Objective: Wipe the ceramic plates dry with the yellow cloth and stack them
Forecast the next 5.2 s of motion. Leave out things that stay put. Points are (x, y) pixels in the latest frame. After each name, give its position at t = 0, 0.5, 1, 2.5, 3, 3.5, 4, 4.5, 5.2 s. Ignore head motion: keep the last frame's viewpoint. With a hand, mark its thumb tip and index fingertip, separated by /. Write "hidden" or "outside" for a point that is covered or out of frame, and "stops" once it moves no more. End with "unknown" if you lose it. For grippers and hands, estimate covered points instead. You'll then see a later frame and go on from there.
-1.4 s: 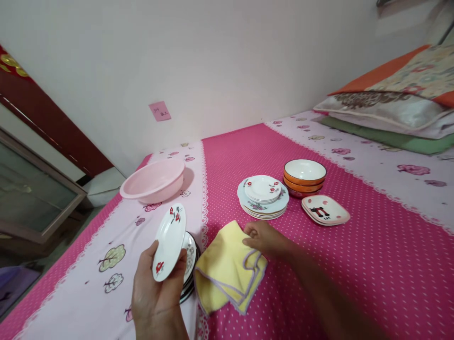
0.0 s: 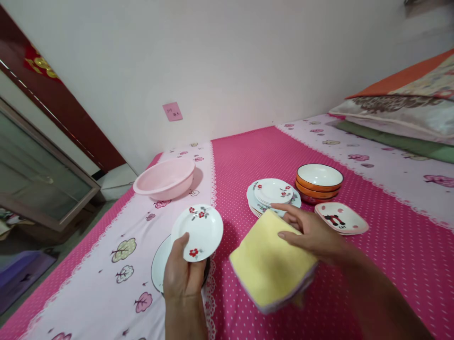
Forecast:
yellow cloth: (272, 263) (268, 243) (260, 231) (265, 244) (257, 227) (263, 255) (267, 279) (244, 251) (265, 262)
small white plate with red flowers: (198, 232) (246, 237) hidden (231, 238) (255, 252) (256, 267) (249, 288) (224, 232) (248, 269)
left hand: (190, 233)/(188, 222) (224, 221)/(240, 212) (233, 228)/(240, 225) (207, 224)/(225, 214) (236, 223)/(254, 219) (247, 227)/(260, 229) (254, 240)/(250, 266) (203, 230)/(219, 231) (236, 229)/(237, 250)
right hand: (276, 232)/(269, 206) (263, 226)/(260, 212) (247, 249)/(236, 252) (276, 242)/(271, 247) (268, 243)/(254, 231) (252, 241)/(255, 227) (253, 263)/(252, 251) (240, 231)/(234, 222) (255, 248)/(245, 238)

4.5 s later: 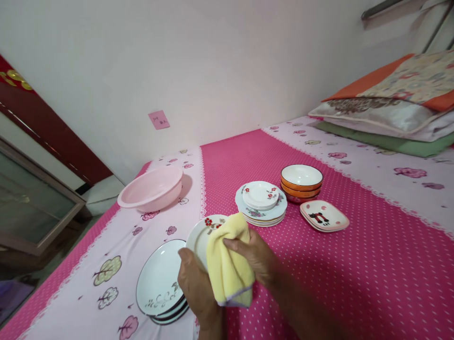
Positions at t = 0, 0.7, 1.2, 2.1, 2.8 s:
yellow cloth: (230, 261) (251, 270) (226, 262) (241, 252) (271, 218)
small white plate with red flowers: (209, 243) (234, 280) (206, 241) (217, 239) (231, 232)
left hand: (187, 243)/(205, 242) (221, 238)/(224, 260) (184, 241)/(196, 255) (195, 235)/(204, 247) (219, 233)/(222, 238)
right hand: (224, 241)/(221, 231) (239, 257)/(231, 246) (223, 245)/(217, 236) (232, 240)/(226, 229) (266, 203)/(270, 201)

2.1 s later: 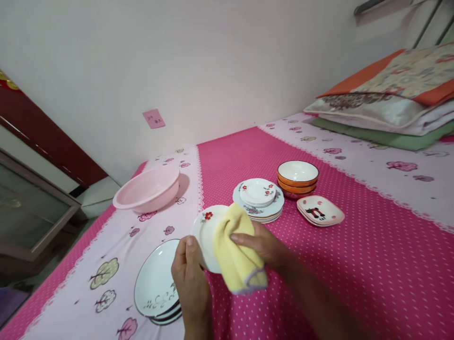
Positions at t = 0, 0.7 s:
yellow cloth: (238, 250) (268, 215)
small white plate with red flowers: (214, 238) (228, 230)
left hand: (192, 235)/(202, 246) (216, 232)/(219, 236)
right hand: (230, 238)/(223, 228) (263, 200)/(267, 198)

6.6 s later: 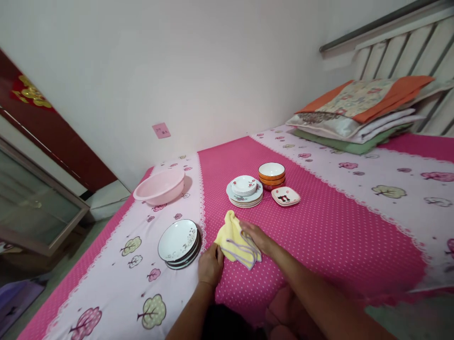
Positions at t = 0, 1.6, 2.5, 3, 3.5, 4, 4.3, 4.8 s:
yellow cloth: (236, 242) (242, 240) (239, 239) (243, 238) (250, 256) stops
left hand: (220, 248)/(221, 253) (212, 253)/(214, 257) (251, 248)/(238, 232) (194, 216)/(197, 216) (214, 252)/(212, 261) (211, 259)/(201, 271) (210, 260)/(201, 273) (220, 248)/(218, 253)
right hand: (236, 224)/(233, 223) (254, 233)/(249, 231) (249, 244)/(245, 238) (280, 211)/(276, 212) (284, 245)/(284, 235) (285, 272)/(283, 267) (293, 289)/(291, 287) (281, 264)/(281, 264)

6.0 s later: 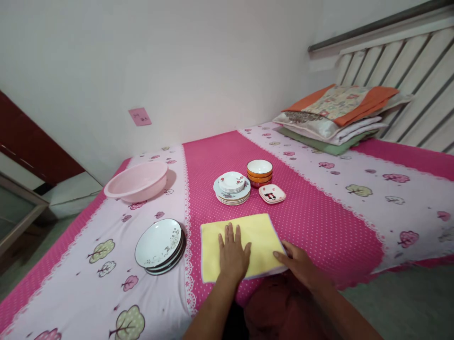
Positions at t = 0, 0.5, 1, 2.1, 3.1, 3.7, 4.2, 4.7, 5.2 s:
yellow cloth: (241, 247) (220, 245) (222, 252) stops
large white black-rimmed plate: (158, 243) (158, 243) (158, 243) (158, 243) (158, 247) (137, 260) (109, 279) (121, 283) (179, 210)
left hand: (251, 243)/(242, 227) (198, 241)/(206, 242) (210, 252)/(201, 239) (208, 252)/(209, 242) (151, 261)/(144, 273) unknown
right hand: (273, 252)/(269, 248) (212, 264)/(208, 240) (211, 247)/(205, 233) (225, 239)/(220, 227) stops

